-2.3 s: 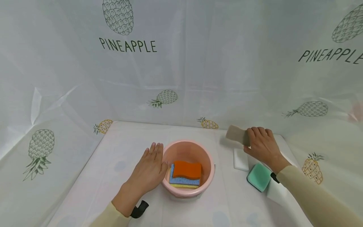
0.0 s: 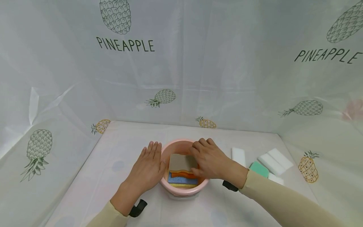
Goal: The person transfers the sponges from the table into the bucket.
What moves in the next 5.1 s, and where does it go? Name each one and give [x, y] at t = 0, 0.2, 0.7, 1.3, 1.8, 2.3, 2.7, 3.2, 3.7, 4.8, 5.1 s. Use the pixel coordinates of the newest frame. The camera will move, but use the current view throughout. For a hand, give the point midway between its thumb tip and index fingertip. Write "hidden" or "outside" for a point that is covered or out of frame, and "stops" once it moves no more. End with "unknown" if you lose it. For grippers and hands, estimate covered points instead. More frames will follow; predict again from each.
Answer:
green scouring sponge: [258, 171] [258, 171] [258, 171] [258, 171] [258, 171] [258, 171] [259, 177] [255, 169] [247, 164] [234, 149] [232, 145]
right hand: [192, 163] [194, 161] [208, 151] [250, 149] [264, 162] [267, 168] [265, 168] [264, 168] [257, 163] [248, 152] [245, 148]

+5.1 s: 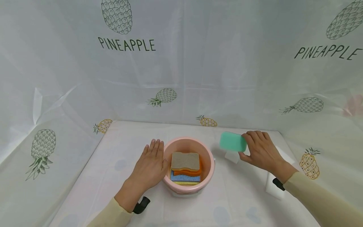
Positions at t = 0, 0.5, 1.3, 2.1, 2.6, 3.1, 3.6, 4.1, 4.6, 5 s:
green scouring sponge: [234, 142] [217, 135] [187, 152] [185, 154] stops
white foam sponge: [275, 187] [275, 187] [275, 187] [275, 187] [275, 187] [275, 187] [275, 187] [275, 187] [275, 187] [286, 183]
right hand: [246, 145] [230, 139] [197, 155] [193, 156] [193, 158] [197, 156] [216, 147] [251, 151] [279, 176] [283, 192]

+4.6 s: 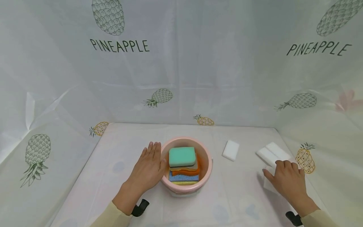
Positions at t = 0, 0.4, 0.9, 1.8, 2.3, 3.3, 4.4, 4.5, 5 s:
white foam sponge: [269, 182] [276, 179] [267, 173] [264, 168] [250, 168] [225, 146] [184, 170] [184, 170] [183, 174]
white foam sponge: [268, 157] [268, 157] [266, 154] [260, 151] [250, 153] hidden [244, 158] stops
right hand: [276, 172] [280, 188] [273, 185] [274, 176] [262, 171] [236, 148] [189, 172] [189, 172] [189, 175]

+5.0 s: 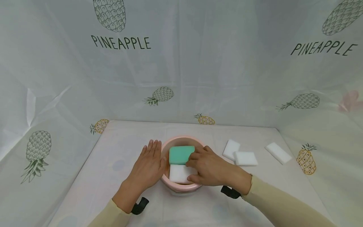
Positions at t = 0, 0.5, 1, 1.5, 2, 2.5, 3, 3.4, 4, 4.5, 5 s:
white foam sponge: [246, 158] [246, 158] [246, 158] [246, 158] [246, 158] [246, 159] [242, 144] [219, 140] [187, 163] [183, 170] [183, 172]
right hand: [189, 175] [203, 160] [234, 147] [253, 154] [254, 160] [254, 161] [250, 150] [228, 145] [194, 166] [190, 172] [191, 175]

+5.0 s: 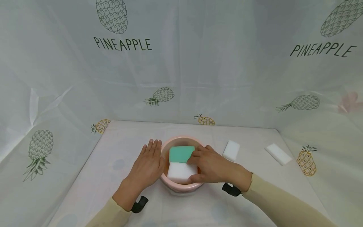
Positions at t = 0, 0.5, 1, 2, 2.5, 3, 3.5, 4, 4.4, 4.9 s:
white foam sponge: [231, 150] [231, 150] [231, 150] [231, 150] [231, 150] [230, 151] [230, 143] [230, 140] [229, 139] [228, 138]
right hand: [190, 175] [188, 174] [197, 164] [240, 140] [238, 145] [236, 146] [240, 145] [241, 142] stops

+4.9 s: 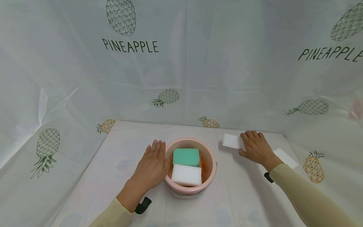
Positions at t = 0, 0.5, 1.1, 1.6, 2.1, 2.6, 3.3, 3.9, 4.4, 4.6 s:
white foam sponge: [233, 141] [231, 135] [205, 133] [188, 149] [188, 153] stops
right hand: [245, 145] [242, 139] [214, 137] [196, 153] [195, 156] [195, 157] [211, 144] [244, 138] [275, 143] [283, 148]

